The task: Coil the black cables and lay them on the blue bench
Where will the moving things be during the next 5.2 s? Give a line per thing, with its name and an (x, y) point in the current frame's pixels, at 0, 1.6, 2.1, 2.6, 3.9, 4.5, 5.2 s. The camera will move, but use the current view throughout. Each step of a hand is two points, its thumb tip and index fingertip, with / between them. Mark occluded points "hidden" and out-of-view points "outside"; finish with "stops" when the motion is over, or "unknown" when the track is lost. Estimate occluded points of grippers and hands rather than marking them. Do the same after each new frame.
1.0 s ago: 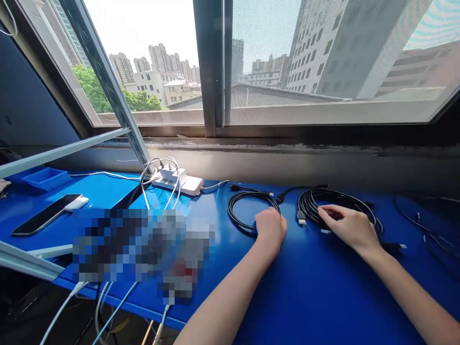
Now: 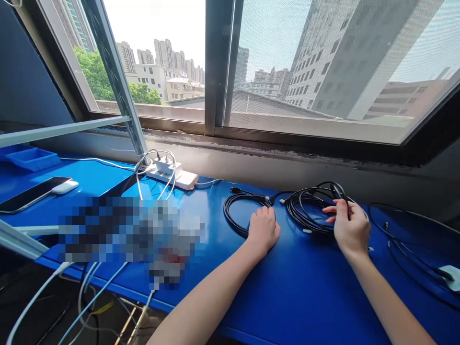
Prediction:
black HDMI cable: (323, 205) hidden (435, 138) hidden (327, 161) (292, 132) (313, 145)
left hand: (272, 222)/(270, 218) (296, 236)/(303, 217) (286, 216)/(292, 207) (302, 224)/(306, 223) (361, 107)/(328, 125) (301, 68)/(257, 108) (291, 89)/(272, 111)

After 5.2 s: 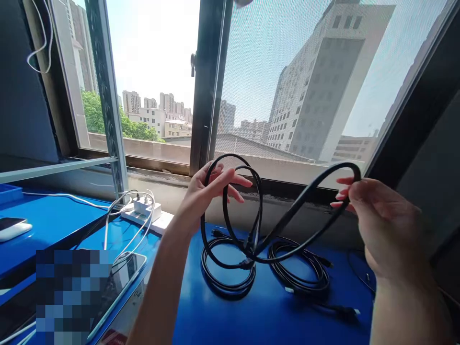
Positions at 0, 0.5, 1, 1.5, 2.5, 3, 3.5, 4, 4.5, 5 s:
black HDMI cable: (270, 211) (261, 236) (260, 199) (265, 191) (261, 200) (254, 192) (283, 207) (275, 212) (277, 207) (256, 209)
left hand: (243, 170)/(233, 181) (264, 174)/(275, 184) (270, 178)/(274, 177) (188, 139)/(202, 140) (194, 148)/(199, 158) (122, 147)/(146, 166) (269, 185)/(255, 187) (250, 175)/(243, 171) (196, 147)/(199, 147) (235, 151)/(242, 143)
right hand: (340, 178)/(332, 190) (296, 186)/(280, 174) (279, 193)/(274, 183) (328, 172)/(316, 178) (317, 176)/(308, 181) (375, 172)/(365, 178) (346, 170)/(320, 173) (325, 173)/(329, 169) (374, 176)/(387, 164) (260, 193)/(275, 175)

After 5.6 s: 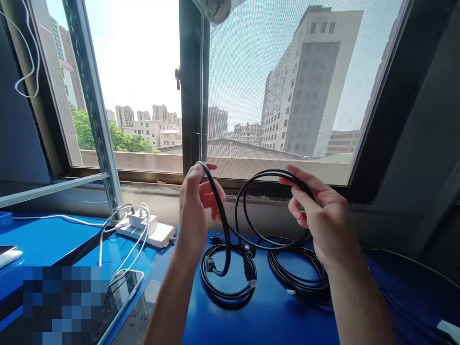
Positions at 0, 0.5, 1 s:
black HDMI cable: (259, 213) (270, 231) (282, 189)
left hand: (206, 164)/(218, 172) (250, 190)/(232, 172) (245, 182)/(248, 205)
right hand: (287, 183)/(281, 166) (280, 195)/(276, 175) (308, 179)/(328, 159)

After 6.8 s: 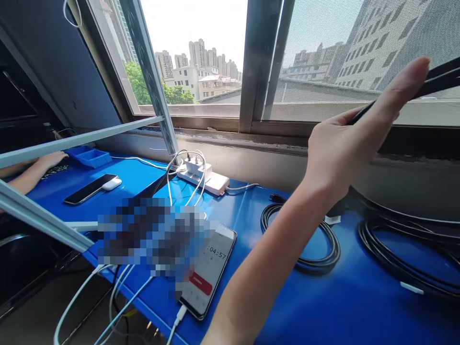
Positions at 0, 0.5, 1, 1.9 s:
black HDMI cable: hidden (441, 186) (311, 224) (302, 234)

